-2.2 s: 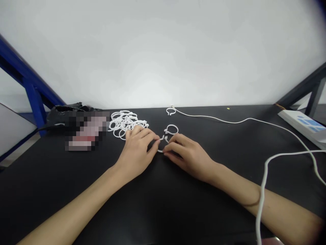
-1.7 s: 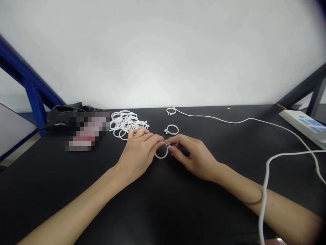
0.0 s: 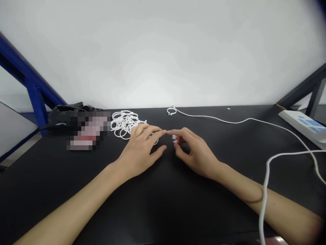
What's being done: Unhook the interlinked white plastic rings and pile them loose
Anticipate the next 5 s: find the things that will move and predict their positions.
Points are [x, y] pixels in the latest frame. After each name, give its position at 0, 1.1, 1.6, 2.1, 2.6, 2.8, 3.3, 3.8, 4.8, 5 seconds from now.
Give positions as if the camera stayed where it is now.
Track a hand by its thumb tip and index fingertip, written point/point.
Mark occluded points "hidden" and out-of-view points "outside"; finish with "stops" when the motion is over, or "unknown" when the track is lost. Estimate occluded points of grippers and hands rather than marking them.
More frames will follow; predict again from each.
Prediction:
white plastic ring: [153, 139] hidden [131, 143] stops
white plastic ring: [176, 137] [163, 145] [163, 148] [162, 150] [161, 150] [161, 150] [150, 136] stops
white plastic ring: [172, 111] [172, 111] [172, 111] [172, 111] [172, 111] [172, 111] [170, 110] [166, 131] [162, 149] [162, 152]
left hand: [163, 145]/[166, 133] [161, 138]/[164, 138] [170, 152]/[171, 137] [169, 152]/[170, 144] [170, 153]/[169, 145] [169, 154]/[168, 146] [147, 131]/[149, 119] [153, 134]/[155, 123] [168, 152]/[170, 142] [170, 156]/[169, 147]
right hand: [177, 145]/[168, 137] [173, 146]/[168, 141] [174, 148]/[170, 145] [172, 149]/[171, 150] [172, 149]/[171, 151] [173, 149]/[171, 151] [169, 124]/[166, 113] [170, 137]/[163, 134] [172, 150]/[168, 148] [173, 152]/[172, 151]

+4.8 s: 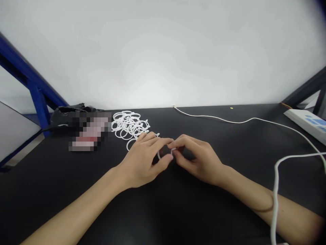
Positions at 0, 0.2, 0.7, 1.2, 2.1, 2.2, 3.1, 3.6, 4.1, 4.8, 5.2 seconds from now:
white plastic ring: [165, 153] [165, 156] [164, 161] [162, 159] [149, 141] [143, 130] hidden hidden hidden hidden hidden
pile of white plastic rings: [129, 125] [129, 125] [129, 125] [129, 125] [129, 125] [129, 125] [132, 126] [134, 124] [139, 124] [140, 127] [136, 127]
left hand: [170, 155]/[172, 144] [172, 159]/[171, 150] [170, 160]/[168, 158] [168, 159]/[165, 158] [157, 138]/[155, 136] [148, 129]/[147, 123] [149, 128]/[145, 125] [146, 121]/[140, 116] [141, 110]/[139, 105] [149, 123]/[145, 115] [146, 119]/[146, 118]
right hand: [175, 153]/[171, 151] [176, 155]/[174, 154] [176, 161]/[175, 158] [174, 162]/[174, 160] [175, 152]/[171, 143] [174, 151]/[169, 145] [171, 155]/[167, 152] [171, 154]/[166, 153] [171, 156]/[167, 154] [155, 156]/[160, 126] [141, 139]/[145, 116]

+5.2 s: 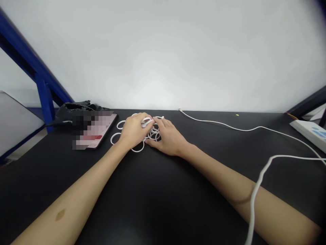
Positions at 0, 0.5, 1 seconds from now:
left hand: [153, 121]/[152, 120] [148, 119]/[147, 119] [152, 128]/[150, 129]
right hand: [147, 142]/[152, 118] [146, 141]/[150, 125] [169, 148]/[168, 137]

